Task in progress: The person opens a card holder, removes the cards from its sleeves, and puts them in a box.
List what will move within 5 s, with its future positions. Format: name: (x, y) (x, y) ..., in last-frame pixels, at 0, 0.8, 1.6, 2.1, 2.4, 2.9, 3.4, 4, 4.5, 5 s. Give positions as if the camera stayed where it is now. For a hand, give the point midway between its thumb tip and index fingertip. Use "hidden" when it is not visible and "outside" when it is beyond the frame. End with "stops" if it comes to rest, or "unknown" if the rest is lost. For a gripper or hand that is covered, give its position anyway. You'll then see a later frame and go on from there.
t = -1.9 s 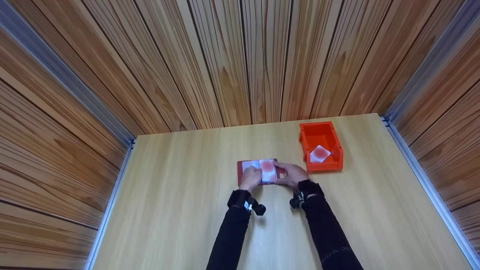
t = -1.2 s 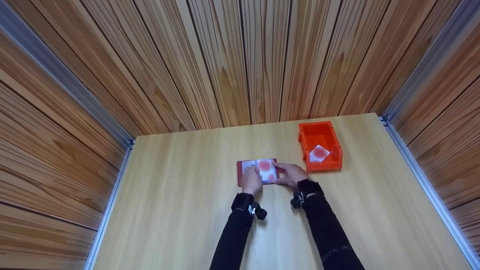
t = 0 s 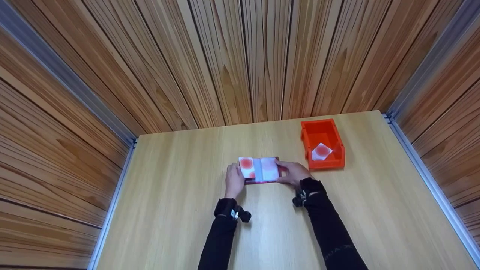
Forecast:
white card with red spots: (247, 167) (248, 165) (259, 157) (262, 159) (263, 158) (269, 155) (286, 147) (314, 138) (325, 142) (325, 149)
left hand: (244, 168) (245, 167) (256, 160) (259, 162) (259, 163) (257, 167) (254, 173) stops
right hand: (280, 171) (280, 170) (277, 157) (272, 164) (274, 164) (280, 161) (296, 153) (321, 144) (330, 150) (328, 156)

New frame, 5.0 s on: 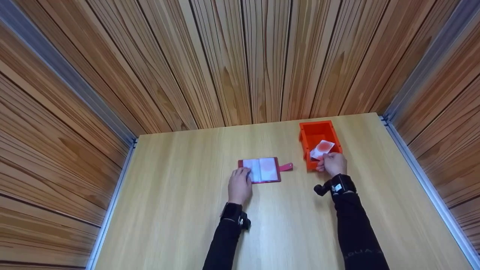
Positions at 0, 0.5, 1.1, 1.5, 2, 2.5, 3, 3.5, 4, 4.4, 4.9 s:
right hand: (325, 157) (324, 161) (322, 159) (322, 159) (323, 159) (324, 158) (324, 151) (294, 149) (276, 167) (275, 168) (275, 172)

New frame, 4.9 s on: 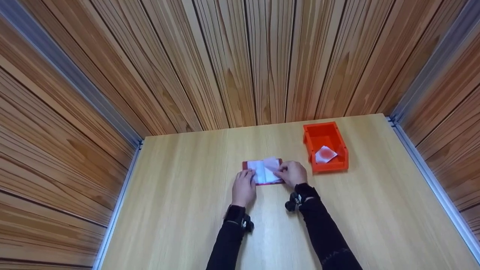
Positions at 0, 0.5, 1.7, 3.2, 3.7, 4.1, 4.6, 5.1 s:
left hand: (257, 176) (258, 175) (257, 175) (256, 175) (267, 174) (273, 173) (270, 170) (269, 171)
right hand: (280, 173) (282, 174) (265, 173) (282, 171) stops

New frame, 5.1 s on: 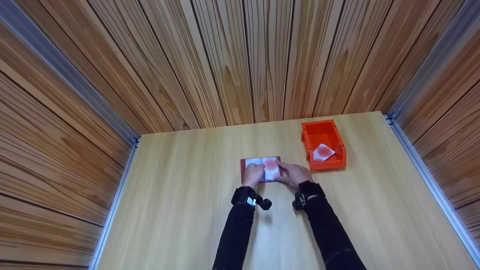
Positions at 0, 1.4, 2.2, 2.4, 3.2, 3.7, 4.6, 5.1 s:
white card with red spots: (271, 169) (270, 168) (266, 167) (262, 168) (253, 169) (253, 168) (264, 159) (269, 157)
left hand: (267, 169) (268, 170) (262, 168) (259, 168) (249, 170) (250, 170) (262, 163) (259, 168)
right hand: (280, 170) (280, 170) (280, 170) (280, 170) (280, 170) (280, 170) (272, 162) (277, 159)

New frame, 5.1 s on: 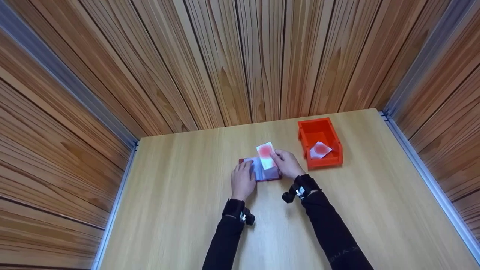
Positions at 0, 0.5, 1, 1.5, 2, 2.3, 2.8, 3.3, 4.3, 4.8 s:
white card with red spots: (266, 155) (291, 145) (325, 134) (326, 138) (322, 146) (320, 149) stops
right hand: (274, 158) (298, 148) (329, 142) (333, 145) (328, 153) (327, 156) (329, 156) (328, 152) (277, 164) (275, 169)

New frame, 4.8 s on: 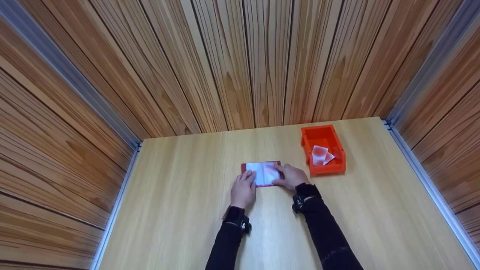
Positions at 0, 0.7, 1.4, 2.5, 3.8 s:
left hand: (258, 178) (258, 177) (256, 173) (257, 177) (268, 175)
right hand: (277, 174) (279, 175) (260, 178) (281, 173) (280, 174)

